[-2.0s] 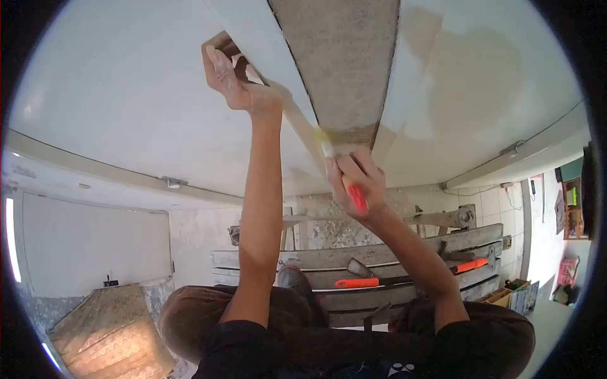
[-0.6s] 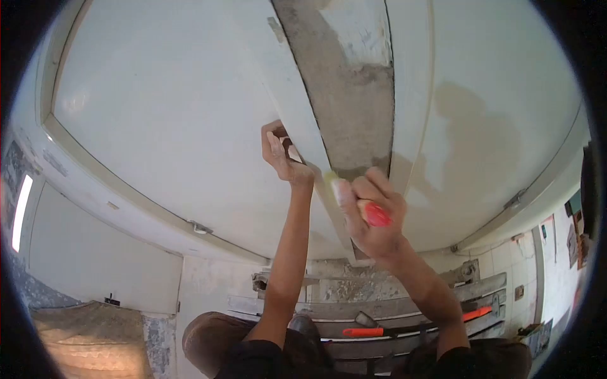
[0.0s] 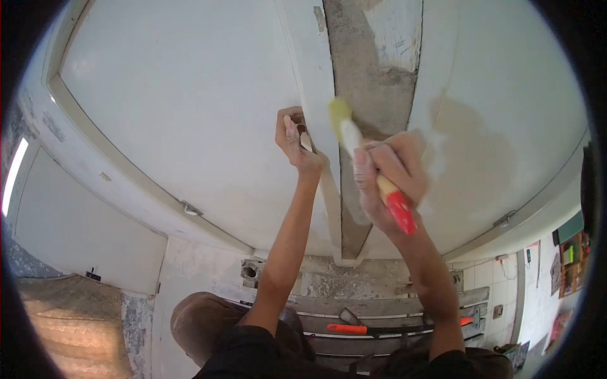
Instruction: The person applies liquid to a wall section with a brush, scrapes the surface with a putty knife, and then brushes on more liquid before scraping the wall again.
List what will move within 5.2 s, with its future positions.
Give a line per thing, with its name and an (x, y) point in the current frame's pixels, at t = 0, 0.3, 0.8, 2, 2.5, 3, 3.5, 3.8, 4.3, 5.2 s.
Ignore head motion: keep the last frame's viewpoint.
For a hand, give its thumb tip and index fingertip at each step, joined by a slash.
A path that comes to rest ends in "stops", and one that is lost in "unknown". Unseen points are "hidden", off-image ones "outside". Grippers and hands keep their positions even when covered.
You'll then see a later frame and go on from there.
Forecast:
paintbrush with red-tipped wooden handle: (365, 161) (351, 225) (385, 313) (392, 313) stops
metal putty knife: (352, 319) (352, 319) (352, 319) (366, 164) (360, 166) (358, 161) (364, 156) (373, 163) (360, 160) (334, 321)
left hand: (285, 120)/(303, 115) (286, 124)/(301, 119) (285, 123)/(293, 112) (289, 118)/(303, 112) (288, 117)/(303, 113) (289, 121)/(303, 113) (307, 129)/(292, 103) (308, 129)/(298, 103) (308, 127)/(304, 108) (309, 127)/(305, 108)
right hand: (366, 159)/(367, 164) (337, 214)/(354, 216) (389, 323)/(390, 314) (362, 182)/(368, 172) (353, 184)/(362, 167) (354, 180)/(362, 161) (366, 177)/(373, 161) (375, 185)/(379, 176) (361, 183)/(366, 172) (357, 315)/(355, 303)

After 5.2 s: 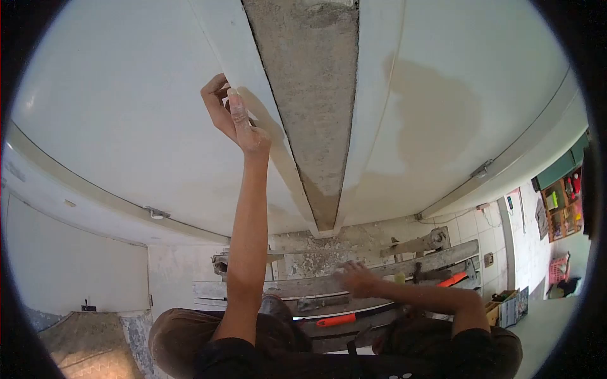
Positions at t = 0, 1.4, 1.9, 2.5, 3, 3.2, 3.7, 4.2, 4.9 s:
paintbrush with red-tipped wooden handle: (387, 279) (405, 57) (429, 92) (358, 172) (304, 225) (314, 157) (306, 216) (314, 213) (309, 197)
left hand: (233, 96)/(230, 76) (229, 94)/(232, 78) (216, 96)/(237, 89) (206, 101)/(237, 90) (197, 96)/(229, 89) (193, 97)/(228, 90) (199, 95)/(231, 90) stops
right hand: (343, 291)/(339, 278) (409, 114)/(408, 113) (422, 124)/(413, 130) (355, 198)/(353, 195) (324, 235)/(318, 228) (321, 204)/(334, 189) (311, 223)/(310, 213) (315, 212)/(314, 205) (314, 200)/(317, 197)

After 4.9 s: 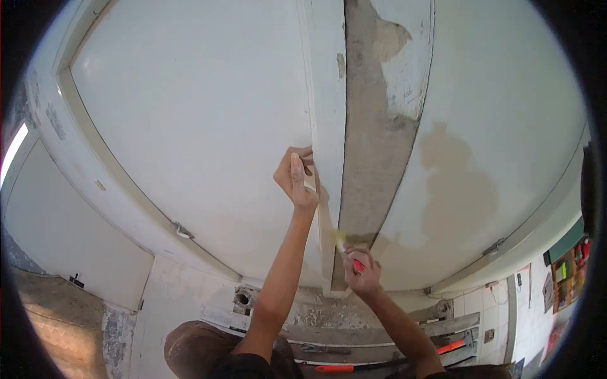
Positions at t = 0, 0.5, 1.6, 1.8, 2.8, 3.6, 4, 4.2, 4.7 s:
paintbrush with red-tipped wooden handle: (348, 254) (424, 64) (437, 100) outside outside (401, 179) (389, 203) (352, 252) (347, 263)
right hand: (348, 258)/(351, 256) (432, 58)/(457, 48) (463, 90)/(486, 82) outside outside (396, 198)/(408, 198) (382, 227)/(392, 226) (345, 260)/(345, 254) (345, 277)/(342, 274)

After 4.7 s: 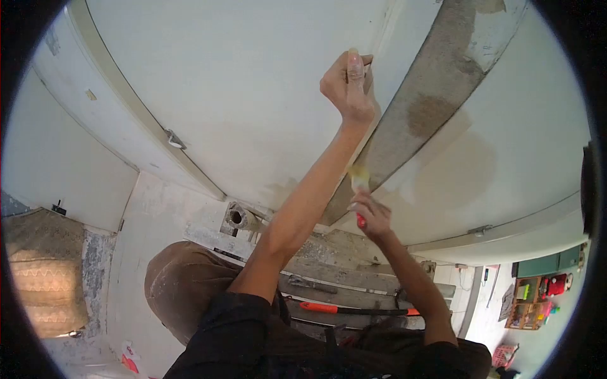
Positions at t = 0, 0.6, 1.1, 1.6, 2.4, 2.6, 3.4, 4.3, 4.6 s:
paintbrush with red-tipped wooden handle: (360, 194) (380, 197) (353, 207) (336, 219) (374, 290) (356, 279) (374, 288) stops
metal putty knife: (312, 285) (312, 285) (312, 285) (312, 285) (312, 285) (312, 285) (307, 284) (361, 192) (354, 195)
left hand: (350, 53)/(369, 64) (356, 60)/(364, 79) (357, 63)/(369, 73) (360, 64)/(365, 74) (356, 59)/(366, 77) (356, 60)/(367, 73) (354, 65)/(363, 70) (364, 102)/(352, 109) (362, 104)/(354, 108)
right hand: (357, 208)/(356, 205) (370, 210)/(368, 209) (345, 218)/(344, 214) (330, 222)/(331, 219) (358, 287)/(359, 280) (357, 290)/(358, 282) (312, 289)/(310, 278) (356, 199)/(362, 185) (353, 204)/(358, 192)

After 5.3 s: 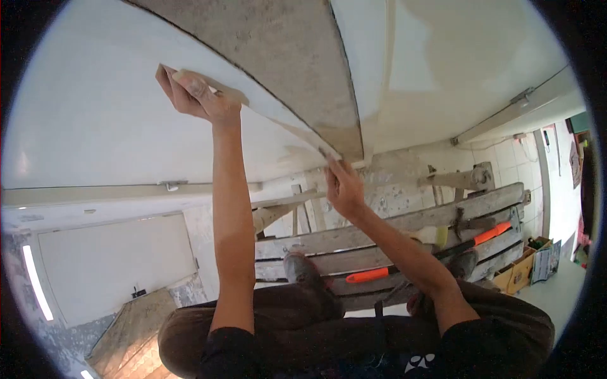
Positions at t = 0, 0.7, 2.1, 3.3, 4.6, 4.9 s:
metal putty knife: (330, 160) (322, 147) (323, 166) (318, 146) (317, 144) (332, 166)
left hand: (183, 76)/(199, 89) (182, 81)/(198, 97) (182, 87)/(179, 72) (180, 85)/(163, 75) (178, 84)/(196, 96) (177, 81)/(197, 94)
right hand: (326, 169)/(323, 151) (322, 166)/(325, 145) (324, 183)/(329, 162) (318, 164)/(322, 141) (316, 165)/(323, 141) (332, 183)/(336, 163)

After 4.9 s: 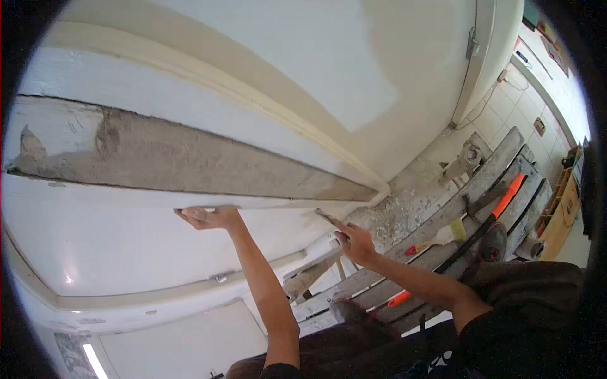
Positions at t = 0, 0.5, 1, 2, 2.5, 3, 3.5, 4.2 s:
metal putty knife: (332, 220) (304, 212) (309, 213) (312, 211) (337, 215) (323, 211) (342, 212) (325, 210)
left hand: (187, 211)/(204, 212) (185, 212)/(204, 214) (187, 212)/(205, 214) (181, 214)/(203, 214) (183, 213)/(185, 199) (182, 214)/(202, 208) (186, 213)/(202, 209) (189, 214)/(205, 217)
right hand: (338, 233)/(334, 216) (310, 228)/(307, 209) (317, 230)/(312, 211) (317, 225)/(312, 206) (340, 229)/(336, 212) (326, 224)/(323, 206) (339, 222)/(335, 209) (332, 221)/(326, 205)

